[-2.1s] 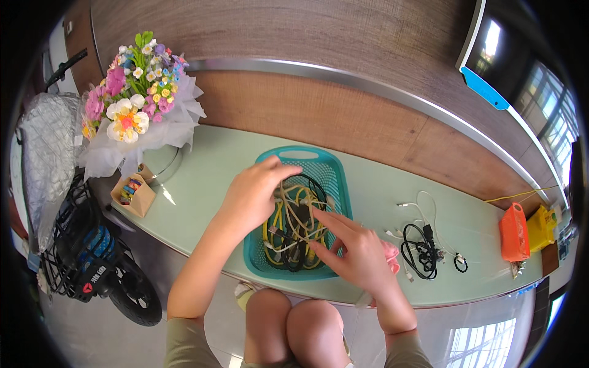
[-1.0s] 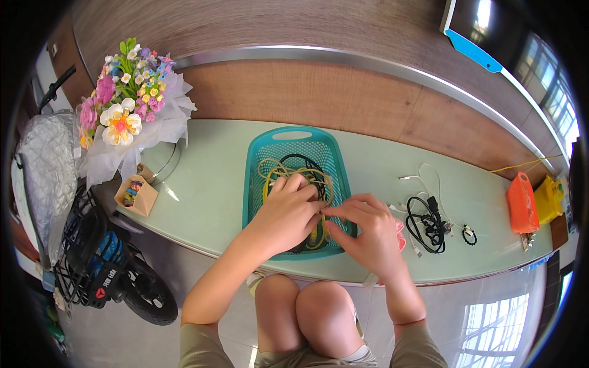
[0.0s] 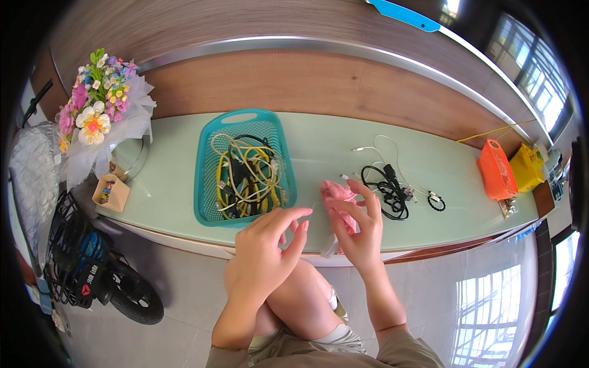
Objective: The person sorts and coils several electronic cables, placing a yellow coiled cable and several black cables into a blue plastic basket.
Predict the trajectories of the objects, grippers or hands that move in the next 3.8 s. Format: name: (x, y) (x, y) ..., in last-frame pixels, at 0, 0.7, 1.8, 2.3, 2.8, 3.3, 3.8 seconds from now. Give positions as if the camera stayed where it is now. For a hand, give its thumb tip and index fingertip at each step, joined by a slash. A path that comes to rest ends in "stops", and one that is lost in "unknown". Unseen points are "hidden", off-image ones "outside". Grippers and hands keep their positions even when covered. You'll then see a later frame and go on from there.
knotted black hair tie: (390, 195) (390, 195) (386, 196) (390, 194) (363, 212) (277, 214) (225, 204)
thick black hair tie: (398, 204) (398, 204) (398, 208) (398, 208) (384, 216) (340, 221) (279, 196)
left hand: (301, 224)/(307, 212) (366, 225)/(366, 222) (374, 191)/(375, 186) (375, 197)/(373, 192) (343, 215)/(342, 208) (262, 218)/(256, 212) (221, 207)/(215, 201)
right hand: (335, 214)/(333, 203) (399, 228)/(400, 219) (388, 216)/(393, 208) (398, 209)/(401, 204) (390, 216)/(388, 212) (351, 214)/(346, 216) (286, 199)/(286, 188)

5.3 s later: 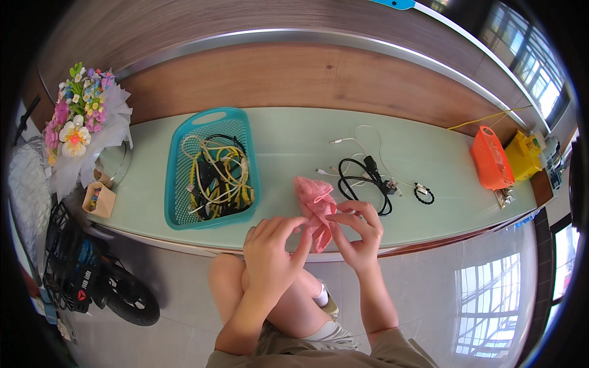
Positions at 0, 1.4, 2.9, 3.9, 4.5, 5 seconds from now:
black power cord: (364, 184) (363, 185) (362, 185) (322, 177) (252, 168) (223, 155)
left hand: (305, 232)/(304, 223) (353, 216)/(359, 209) (353, 212)/(364, 203) (305, 216)/(319, 204) (231, 216)/(236, 197) (192, 190)/(199, 173)
right hand: (331, 225)/(330, 216) (379, 207)/(388, 205) (378, 202)/(380, 199) (345, 206)/(348, 197) (276, 203)/(287, 190) (241, 189)/(253, 173)

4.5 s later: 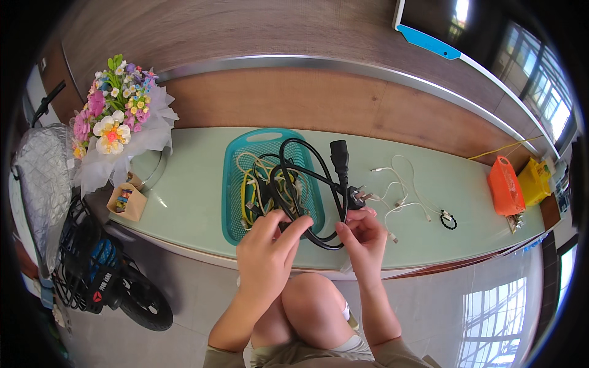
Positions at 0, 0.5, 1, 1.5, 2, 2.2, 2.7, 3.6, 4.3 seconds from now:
black power cord: (313, 191) (282, 176) (275, 191) stops
left hand: (295, 235)/(307, 218) (252, 207)/(263, 192) (235, 230)/(257, 200) (302, 267)/(313, 251) (350, 280)/(359, 271) (362, 277)/(367, 267) (390, 252)/(390, 244) (378, 209)/(378, 203) (373, 202)/(369, 199)
right hand: (334, 225)/(343, 213) (302, 210)/(311, 195) (305, 213)/(309, 202) (326, 233)/(329, 220) (372, 265)/(375, 253) (381, 265)/(385, 256) (397, 247)/(399, 241) (407, 199)/(403, 196) (402, 204)/(402, 198)

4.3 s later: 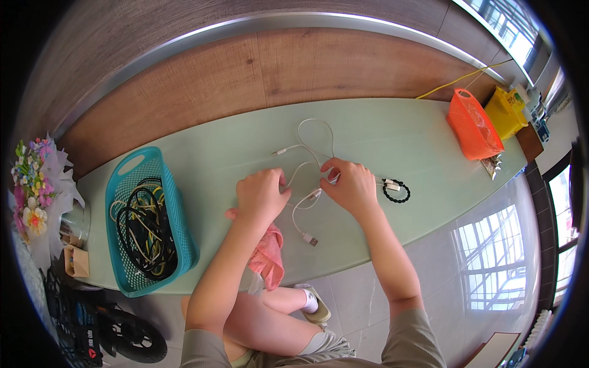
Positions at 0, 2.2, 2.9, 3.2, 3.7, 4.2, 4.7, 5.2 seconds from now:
bunch of white cables: (303, 167) (297, 173) (293, 172) (239, 175) (134, 172) (127, 178) (129, 185) (129, 189)
left hand: (285, 190)/(279, 187) (258, 200)/(254, 200) (246, 201)/(241, 200) (189, 220)/(187, 218) (125, 224)/(130, 228) (122, 222)/(122, 225) (119, 222)/(121, 231) (120, 228)/(121, 235)
right hand: (326, 181)/(326, 173) (337, 156)/(339, 154) (342, 151)/(343, 146) (305, 155)/(309, 149) (167, 189)/(170, 176) (154, 193)/(154, 178) (148, 181)/(150, 171) (151, 185)/(151, 177)

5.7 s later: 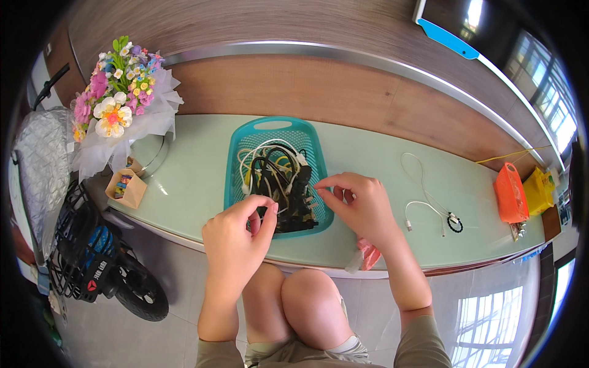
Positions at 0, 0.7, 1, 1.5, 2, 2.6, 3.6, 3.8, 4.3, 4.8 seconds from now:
short white USB cable: (423, 203) (423, 203) (423, 203) (423, 203) (426, 205) (419, 206) (421, 201) (414, 200) (385, 186) (307, 172)
black braided hair tie: (455, 224) (455, 224) (455, 224) (455, 224) (452, 224) (443, 227) (425, 225) (414, 225) (405, 221) (357, 182)
left hand: (272, 208)/(269, 208) (373, 230)/(368, 228) (393, 232)/(388, 231) (399, 222)/(395, 220) (398, 212)/(392, 211) (393, 210)/(388, 208) (398, 197)/(393, 193) (387, 194)/(383, 191) (351, 187)/(346, 186) (268, 180)/(262, 183)
right hand: (323, 193)/(321, 190) (387, 223)/(385, 219) (407, 227)/(406, 222) (436, 226)/(435, 223) (446, 231)/(447, 229) (440, 234)/(442, 233) (425, 236)/(428, 231) (418, 239)/(417, 232) (385, 238)/(393, 224) (338, 203)/(345, 188)

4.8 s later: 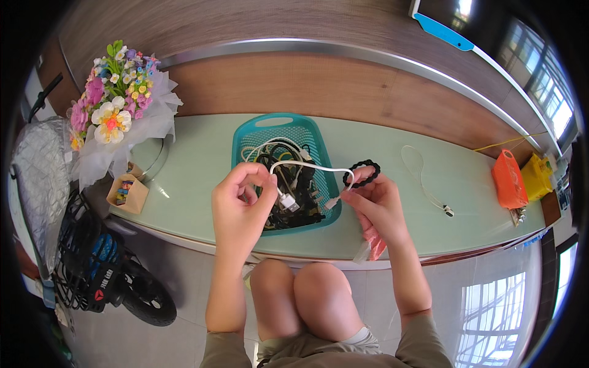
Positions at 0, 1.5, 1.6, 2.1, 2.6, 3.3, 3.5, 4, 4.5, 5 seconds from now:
short white USB cable: (313, 167) (294, 213) (298, 205) (303, 208) stops
left hand: (275, 177)/(269, 180) (268, 196)/(261, 192) (275, 201)/(268, 195) (283, 198)/(275, 197) (326, 215)/(317, 211) (396, 234)/(390, 230) (405, 229)/(400, 227) (408, 210)/(409, 201) (404, 191)/(416, 184) (402, 183)/(405, 185)
right hand: (344, 196)/(350, 181) (330, 201)/(319, 193) (326, 196)/(318, 189) (326, 179)/(320, 170) (363, 214)/(358, 205) (423, 237)/(421, 230) (437, 237)/(435, 232) (446, 227)/(445, 222) (442, 218)/(442, 206) (440, 213)/(442, 209)

